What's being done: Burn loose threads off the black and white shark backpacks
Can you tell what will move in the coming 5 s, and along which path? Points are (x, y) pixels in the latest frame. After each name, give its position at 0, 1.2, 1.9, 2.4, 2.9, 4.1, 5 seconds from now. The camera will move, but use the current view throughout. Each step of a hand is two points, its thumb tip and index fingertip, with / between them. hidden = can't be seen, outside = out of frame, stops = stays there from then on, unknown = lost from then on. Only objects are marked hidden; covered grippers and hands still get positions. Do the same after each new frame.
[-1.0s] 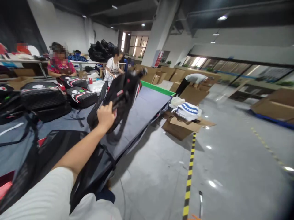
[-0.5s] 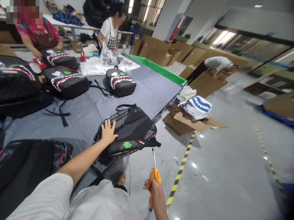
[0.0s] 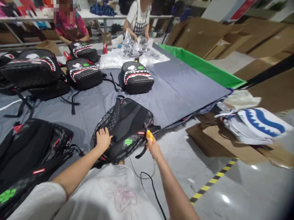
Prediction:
black checkered shark backpack: (124, 130) (122, 127) (126, 126) (125, 125) (124, 125) (126, 120) (126, 121)
orange gun tool with metal nozzle and hose: (149, 135) (147, 123) (169, 128) (160, 140) (127, 161) (138, 157) (126, 173)
left hand: (111, 136)/(106, 130) (120, 140)/(118, 130) (121, 133)/(124, 136) (125, 136)/(125, 131) (109, 127)/(108, 129) (105, 122)/(111, 125) (114, 132)/(114, 127)
right hand: (149, 141)/(149, 140) (147, 122)/(151, 125) (165, 130)/(167, 136) (160, 142)/(161, 144) (127, 164)/(129, 165) (136, 160)/(138, 160) (126, 176)/(127, 177)

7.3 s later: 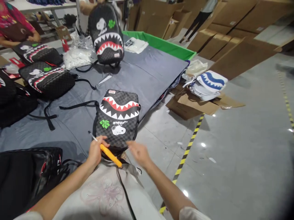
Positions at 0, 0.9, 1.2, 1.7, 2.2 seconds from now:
black checkered shark backpack: (117, 121) (120, 119) (118, 120) (103, 119) (93, 114)
orange gun tool with metal nozzle and hose: (108, 153) (111, 158) (110, 159) (113, 163) (124, 142)
left hand: (102, 136)/(105, 137) (103, 144)/(104, 146) (103, 145)/(101, 147) (100, 147)/(98, 146) (114, 142)/(110, 125)
right hand: (131, 142)/(128, 138) (123, 150)/(120, 151) (95, 133)/(97, 134) (82, 117)/(79, 113) (122, 150)/(120, 149)

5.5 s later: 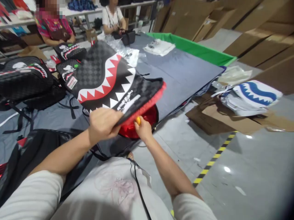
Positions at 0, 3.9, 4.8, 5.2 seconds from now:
black checkered shark backpack: (113, 89) (69, 67) stops
black checkered shark backpack: (44, 153) (97, 125) (130, 125) (135, 128)
orange gun tool with metal nozzle and hose: (138, 120) (154, 134) (154, 131) (143, 132)
left hand: (122, 118)/(122, 115) (129, 129)/(123, 117) (112, 124)/(114, 124) (109, 129)/(117, 137)
right hand: (135, 121)/(137, 120) (154, 135)/(153, 139) (152, 130)/(152, 134) (143, 126)/(147, 130)

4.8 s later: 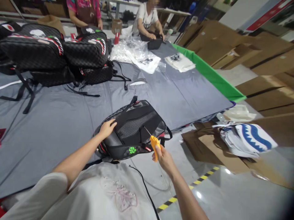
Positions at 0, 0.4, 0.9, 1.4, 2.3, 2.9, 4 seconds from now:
black checkered shark backpack: (132, 130) (136, 134) (135, 133) (137, 133) (139, 117) (139, 119) (143, 117)
orange gun tool with metal nozzle and hose: (155, 145) (145, 143) (154, 128) (152, 134) (189, 148) (153, 159) (147, 145)
left hand: (116, 124)/(117, 124) (110, 128)/(116, 138) (117, 131)/(116, 128) (123, 133)/(123, 123) (136, 129)/(136, 130) (121, 119)/(122, 118) (122, 116)/(126, 121)
right hand: (154, 144)/(152, 146) (147, 137)/(149, 142) (155, 130)/(155, 134) (154, 136)/(156, 140) (184, 151)/(182, 159) (155, 162)/(154, 165) (144, 148)/(147, 148)

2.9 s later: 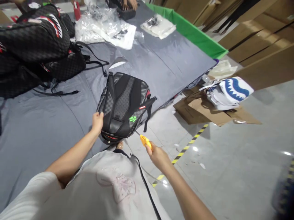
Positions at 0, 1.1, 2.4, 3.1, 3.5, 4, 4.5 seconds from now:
black checkered shark backpack: (124, 107) (127, 104) (126, 105) (126, 105) (127, 105) (128, 103) (129, 102)
orange gun tool with metal nozzle and hose: (146, 142) (139, 129) (142, 150) (129, 156) (133, 156) (134, 152) (136, 151)
left hand: (105, 112)/(106, 111) (106, 109)/(111, 113) (103, 109)/(110, 112) (109, 122)/(112, 121) (113, 143)/(116, 134) (116, 143)/(120, 134) (119, 143)/(124, 136)
right hand: (147, 144)/(148, 146) (137, 133)/(140, 132) (141, 155)/(141, 152) (131, 162)/(131, 158) (133, 160)/(133, 158) (134, 156)/(135, 154) (136, 155)/(136, 155)

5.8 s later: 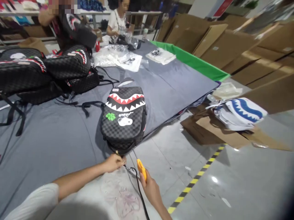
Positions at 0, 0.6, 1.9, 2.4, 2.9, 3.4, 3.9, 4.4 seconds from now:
black checkered shark backpack: hidden (123, 119) (124, 117) (125, 120) (123, 118) (123, 119) (123, 120) (108, 115)
orange gun tool with metal nozzle and hose: (142, 169) (148, 179) (115, 156) (109, 152) (103, 148) (106, 149) (110, 161) (102, 151)
right hand: (142, 172)/(140, 169) (150, 182)/(145, 178) (146, 119)/(145, 119) (130, 145)/(127, 146) (127, 146)/(126, 149) (117, 147)/(117, 149) (102, 103)/(103, 103) unknown

